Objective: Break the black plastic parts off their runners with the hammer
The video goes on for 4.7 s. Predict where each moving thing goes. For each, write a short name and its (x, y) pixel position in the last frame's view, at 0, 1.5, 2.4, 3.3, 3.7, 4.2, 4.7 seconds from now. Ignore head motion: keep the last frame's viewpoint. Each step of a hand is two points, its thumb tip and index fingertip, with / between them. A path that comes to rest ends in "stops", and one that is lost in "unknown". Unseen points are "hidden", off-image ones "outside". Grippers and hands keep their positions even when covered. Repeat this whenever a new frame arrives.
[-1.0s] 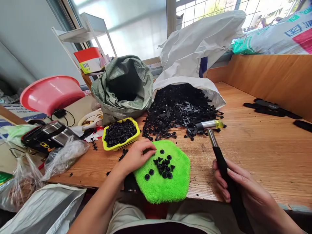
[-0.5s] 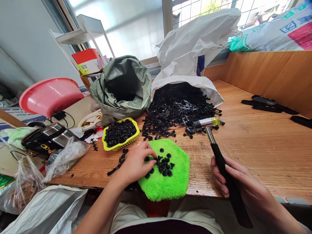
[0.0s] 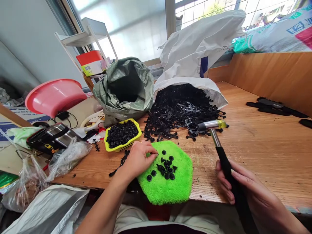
hammer with black handle and yellow tip: (224, 159) (221, 158) (221, 158) (199, 160) (176, 154) (173, 161) (186, 152)
black plastic branched runner: (122, 162) (124, 160) (137, 157) (134, 159) (130, 161) (130, 163) (130, 153)
left hand: (155, 153)/(158, 155) (134, 162)/(130, 157) (146, 156)/(144, 153) (146, 156)/(144, 153) (145, 156)/(143, 154) (145, 156)/(144, 154) (144, 151)/(140, 146)
right hand: (230, 170)/(218, 168) (227, 170)/(217, 170) (226, 169)/(216, 169) (211, 171)/(203, 172) (184, 164)/(184, 169) (184, 165)/(184, 170) (196, 163)/(188, 164)

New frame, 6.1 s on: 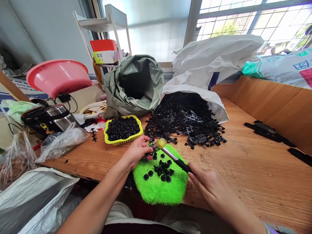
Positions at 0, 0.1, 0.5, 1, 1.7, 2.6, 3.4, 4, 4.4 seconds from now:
hammer with black handle and yellow tip: (180, 163) (177, 164) (184, 159) (179, 165) (210, 168) (196, 157) hidden hidden (199, 172)
black plastic branched runner: (151, 151) (151, 152) (151, 152) (151, 152) (153, 156) (154, 155) (137, 154) (141, 161) (140, 160)
left hand: (156, 150)/(150, 141) (155, 150)/(150, 142) (156, 150)/(149, 143) (155, 151)/(150, 143) (161, 151)/(161, 156) (159, 151)/(159, 155) (138, 159)/(137, 154) (146, 161)/(140, 161) (145, 161)/(137, 160)
right hand: (188, 174)/(188, 180) (188, 173)/(188, 179) (191, 169)/(191, 177) (190, 172)/(188, 178) (224, 187)/(210, 185) (202, 170)/(198, 176) unknown

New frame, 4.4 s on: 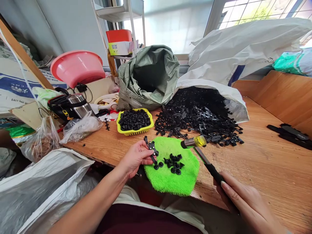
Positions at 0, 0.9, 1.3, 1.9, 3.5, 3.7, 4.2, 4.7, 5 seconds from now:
hammer with black handle and yellow tip: (211, 168) (182, 178) (210, 175) (252, 170) hidden (259, 174) stops
black plastic branched runner: (151, 150) (152, 149) (145, 154) hidden hidden hidden hidden hidden hidden
black plastic branched runner: hidden hidden hidden hidden (157, 139) (159, 144) (159, 142) (162, 142) (164, 142)
left hand: (156, 151)/(148, 150) (157, 152)/(149, 150) (147, 153)/(142, 151) (108, 146)/(111, 145) (154, 137)/(155, 134) (154, 147)/(153, 150) (159, 145)/(162, 140) (167, 147)/(172, 150) (162, 150)/(163, 151)
right hand: (224, 186)/(209, 177) (200, 191)/(196, 197) unknown

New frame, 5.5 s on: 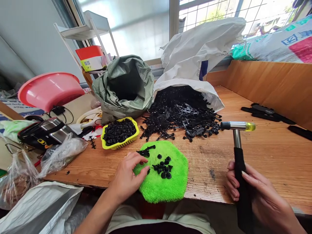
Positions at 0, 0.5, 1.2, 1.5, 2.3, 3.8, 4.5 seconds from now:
hammer with black handle and yellow tip: (239, 160) (239, 160) (238, 159) (237, 159) (222, 159) (191, 155) (215, 161)
black plastic branched runner: (145, 151) (145, 151) (144, 148) (154, 149) (155, 152) (156, 150) (157, 153)
left hand: (148, 167)/(149, 166) (150, 160)/(152, 158) (144, 150)/(143, 148) (155, 149)/(155, 147) (156, 150)/(157, 149) (159, 148)/(159, 149) (160, 153)/(162, 152)
right hand: (240, 171)/(232, 169) (240, 171)/(231, 168) (239, 171)/(231, 168) (241, 172)/(231, 168) (228, 169)/(222, 171) (202, 163)/(201, 171) (227, 176)/(216, 175)

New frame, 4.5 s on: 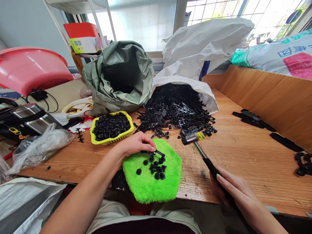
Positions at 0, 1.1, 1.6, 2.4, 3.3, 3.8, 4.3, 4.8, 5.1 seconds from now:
hammer with black handle and yellow tip: (208, 162) (209, 164) (195, 165) hidden (208, 161) (210, 163) (204, 166) (180, 160) (175, 163)
black plastic branched runner: (153, 153) (154, 153) (154, 154) hidden (126, 147) (139, 153) (138, 155) (139, 152) (139, 156)
right hand: (219, 178)/(207, 176) (223, 183)/(208, 172) (208, 176)/(204, 181) unknown

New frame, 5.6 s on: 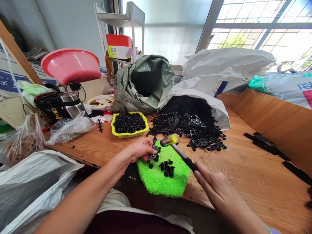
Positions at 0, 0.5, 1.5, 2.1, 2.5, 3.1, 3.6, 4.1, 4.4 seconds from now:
hammer with black handle and yellow tip: (189, 162) (203, 169) (191, 177) (177, 174) (183, 170) (184, 173) (178, 177) (185, 170) (179, 175)
left hand: (158, 153)/(152, 148) (153, 150)/(147, 147) (152, 153)/(146, 151) (152, 154)/(146, 151) (153, 153)/(146, 151) (152, 151)/(146, 150) (154, 152)/(146, 151) stops
right hand: (191, 173)/(188, 177) (210, 182)/(203, 187) (200, 190)/(190, 186) (189, 184)/(187, 191) (189, 184)/(185, 190) (194, 188)/(187, 190) (190, 191)/(187, 194) (189, 185)/(185, 191) (188, 188)/(184, 190)

